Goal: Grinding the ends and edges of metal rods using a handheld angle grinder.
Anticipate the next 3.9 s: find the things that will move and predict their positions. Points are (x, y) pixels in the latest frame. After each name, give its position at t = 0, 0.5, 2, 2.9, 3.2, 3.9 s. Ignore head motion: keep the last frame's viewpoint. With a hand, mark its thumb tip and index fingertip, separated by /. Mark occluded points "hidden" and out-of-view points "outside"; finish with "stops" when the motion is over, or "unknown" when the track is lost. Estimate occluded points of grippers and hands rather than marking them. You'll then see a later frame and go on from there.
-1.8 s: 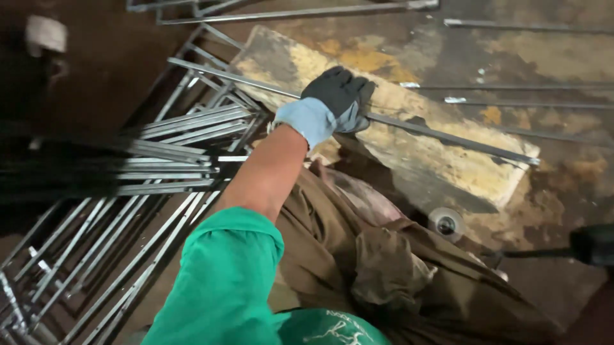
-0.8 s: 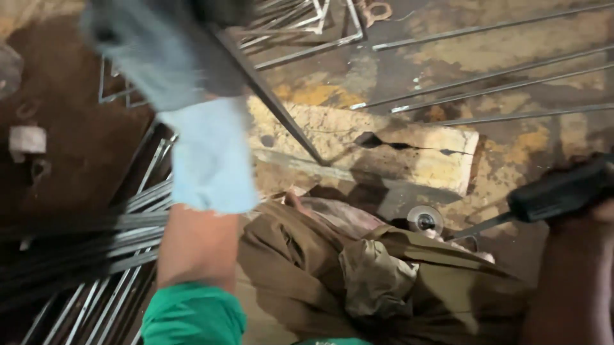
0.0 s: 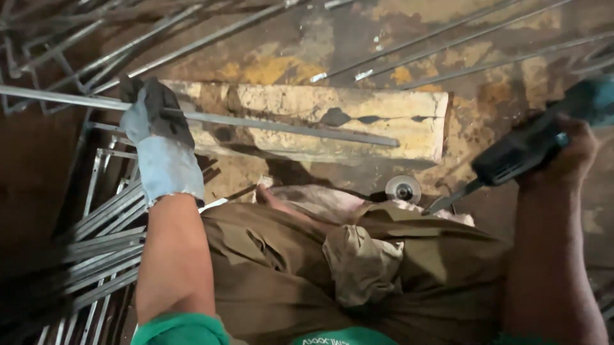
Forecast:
teal angle grinder: (552, 132) (555, 125) (447, 115) (440, 112) (441, 118) (447, 112)
long square metal rod: (187, 115) (204, 108) (260, 109) (255, 108) (248, 109) (252, 112)
left hand: (157, 83)/(164, 81) (245, 102)/(197, 82) (335, 118)/(329, 103) (337, 120)/(333, 88) (337, 120)/(335, 87) (341, 135)/(335, 86)
right hand: (560, 121)/(550, 112) (546, 131)/(540, 114) (450, 155)/(466, 124) (447, 152)/(461, 119) (449, 156)/(465, 124) (452, 151)/(471, 123)

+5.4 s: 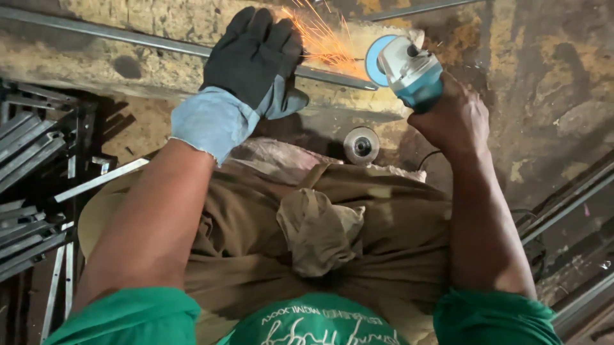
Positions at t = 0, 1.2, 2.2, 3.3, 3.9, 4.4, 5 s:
teal angle grinder: (411, 74) (408, 69) (406, 90) (405, 83) (405, 86) (399, 87) (421, 96)
long square metal rod: (178, 47) (173, 61) (166, 69) (160, 76) (158, 75) (155, 79) (152, 77)
left hand: (296, 97)/(293, 37) (297, 100)/(298, 34) (297, 105)/(295, 43) (292, 99)/(296, 47) (300, 116)/(296, 44) (297, 113)/(295, 46) (275, 80)/(289, 48)
right hand: (416, 119)/(433, 85) (413, 114)/(432, 84) (412, 133)/(426, 105) (409, 127)/(423, 96) (411, 130)/(424, 105) (408, 129)/(422, 103) (422, 139)/(441, 107)

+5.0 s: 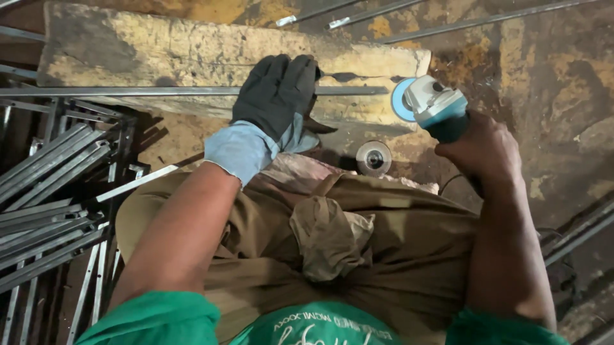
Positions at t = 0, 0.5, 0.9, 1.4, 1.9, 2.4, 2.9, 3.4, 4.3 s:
teal angle grinder: (436, 109) (411, 107) (406, 109) (409, 111) (432, 110) (423, 108) (447, 102) (445, 106) (452, 103)
long square metal rod: (187, 91) (167, 92) (157, 92) (154, 92) (176, 96) (173, 98) (178, 97) (193, 107) (213, 105)
left hand: (295, 94)/(308, 65) (314, 132)/(312, 64) (313, 137)/(312, 64) (314, 132)/(313, 66) (315, 138)/(312, 63) (316, 138)/(313, 64) (314, 148)/(313, 77) (317, 111)/(313, 74) (317, 92)/(329, 77)
right hand: (437, 150)/(457, 119) (418, 146)/(434, 120) (418, 146)/(434, 126) (420, 148)/(434, 125) (436, 150)/(455, 125) (430, 149)/(448, 120) (444, 145)/(466, 114) (445, 146)/(466, 117) (449, 146)/(473, 117)

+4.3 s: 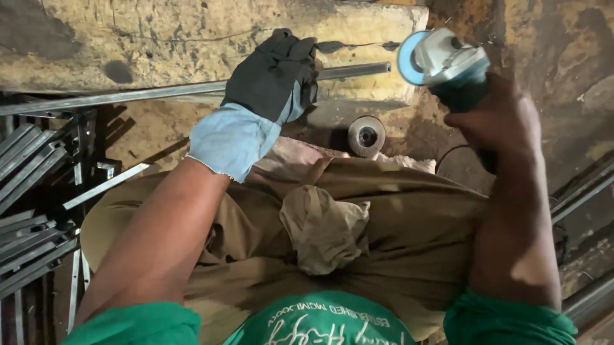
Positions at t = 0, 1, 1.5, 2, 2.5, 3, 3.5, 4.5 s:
teal angle grinder: (451, 71) (417, 59) (420, 59) (419, 67) (448, 66) (417, 55) (403, 60) (421, 45)
long square metal rod: (187, 90) (185, 85) (184, 87) (183, 86) (184, 114) (186, 111) (184, 111) (175, 119)
left hand: (304, 68)/(315, 49) (298, 66)/(308, 52) (301, 72)/(311, 55) (302, 65)/(310, 43) (310, 95)/(318, 64) (317, 114)/(325, 66) (312, 96)/(323, 60) (313, 91)/(319, 53)
right hand: (449, 119)/(474, 86) (424, 105)/(441, 73) (427, 105)/(443, 70) (427, 110)/(444, 74) (440, 112)/(469, 81) (424, 95)/(443, 60) (416, 99)/(433, 59) (420, 85)/(446, 54)

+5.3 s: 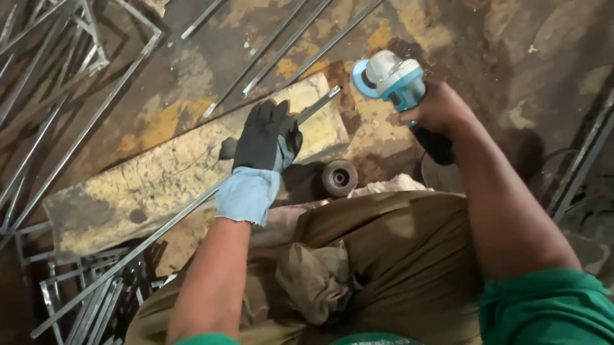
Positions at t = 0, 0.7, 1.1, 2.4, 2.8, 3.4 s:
teal angle grinder: (400, 88) (387, 99) (401, 104) (406, 83) (414, 91) (423, 101)
long square metal rod: (187, 211) (191, 200) (179, 195) (173, 191) (192, 191) (255, 130)
left hand: (294, 132)/(291, 115) (295, 127)/(292, 115) (283, 118)/(279, 92) (286, 125)/(271, 84) (287, 134)/(282, 99) (117, 253)/(90, 264)
right hand: (400, 118)/(411, 94) (393, 127)/(406, 122) (403, 129)/(405, 114) (433, 97)/(414, 98) unknown

